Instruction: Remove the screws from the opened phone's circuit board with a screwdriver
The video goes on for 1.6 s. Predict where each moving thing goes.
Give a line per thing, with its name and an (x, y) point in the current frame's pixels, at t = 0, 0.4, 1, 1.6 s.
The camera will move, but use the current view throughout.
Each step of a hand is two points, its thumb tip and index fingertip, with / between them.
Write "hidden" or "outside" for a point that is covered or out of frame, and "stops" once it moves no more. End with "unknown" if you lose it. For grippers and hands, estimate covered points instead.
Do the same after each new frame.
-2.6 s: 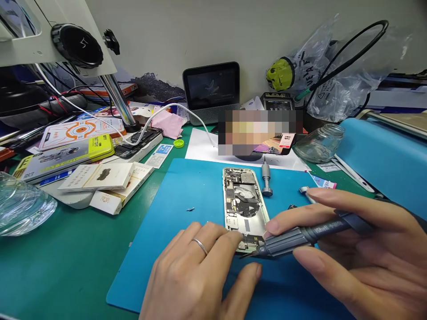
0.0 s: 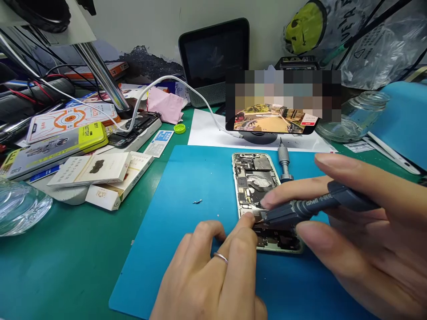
dark gray precision screwdriver: (310, 207) (301, 208) (303, 210) (312, 218)

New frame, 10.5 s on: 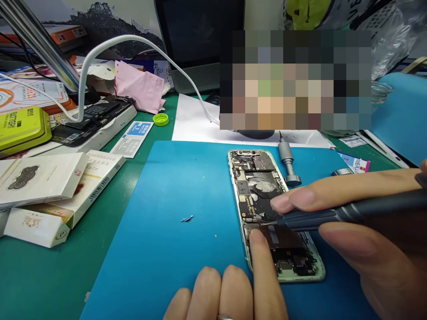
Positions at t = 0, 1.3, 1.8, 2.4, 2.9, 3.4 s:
dark gray precision screwdriver: hidden hidden hidden hidden (360, 206) (377, 216)

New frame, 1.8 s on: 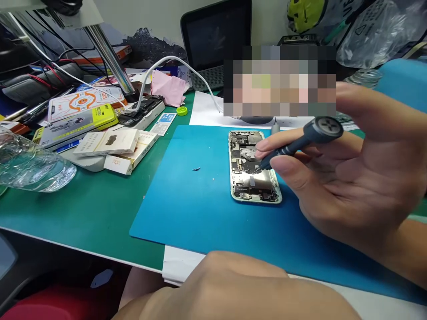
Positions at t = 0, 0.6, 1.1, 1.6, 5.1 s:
dark gray precision screwdriver: (297, 146) hidden (324, 169) (331, 174) (357, 160)
small black phone component: hidden (342, 164) (307, 171) (306, 172) (276, 193)

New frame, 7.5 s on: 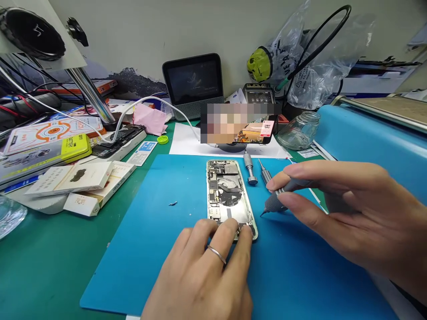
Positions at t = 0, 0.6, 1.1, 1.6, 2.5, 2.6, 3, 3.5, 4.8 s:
silver Phillips screwdriver: (284, 195) (288, 201) (290, 206) (308, 214) (300, 224) (313, 233) (270, 239) (263, 240) (280, 222)
left hand: (225, 250)/(249, 222) (219, 247)/(249, 228) (219, 245)/(250, 225) (216, 245)/(249, 226) (218, 243)/(250, 226) (223, 245)/(250, 227) (223, 247)/(245, 227) (212, 244)/(243, 227) (220, 255)/(248, 227)
right hand: (277, 189)/(284, 168) (271, 210)/(279, 167) (274, 210)/(272, 181) (278, 201)/(272, 201) (289, 202)/(263, 206) (272, 205)/(257, 198) (252, 214)/(244, 223) (246, 217)/(251, 233) (261, 201)/(263, 213)

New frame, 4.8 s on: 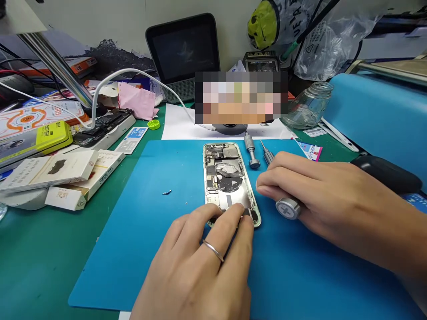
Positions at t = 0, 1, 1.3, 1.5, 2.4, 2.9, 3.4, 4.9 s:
silver Phillips screwdriver: (288, 206) (284, 205) (284, 205) (285, 206) (287, 208) (288, 199) (284, 196) (362, 158)
left hand: (220, 244)/(252, 213) (232, 246)/(252, 213) (232, 248)/(251, 213) (225, 243)/(252, 209) (226, 238)/(254, 212) (236, 233)/(250, 211) (229, 236)/(255, 213) (229, 246)/(255, 216)
right hand: (267, 185)/(268, 198) (266, 185)/(265, 197) (265, 186)/(266, 197) (267, 186)/(267, 200) (270, 183)/(266, 199) (272, 182)/(269, 200) (275, 180)/(274, 195) (330, 169)/(307, 174)

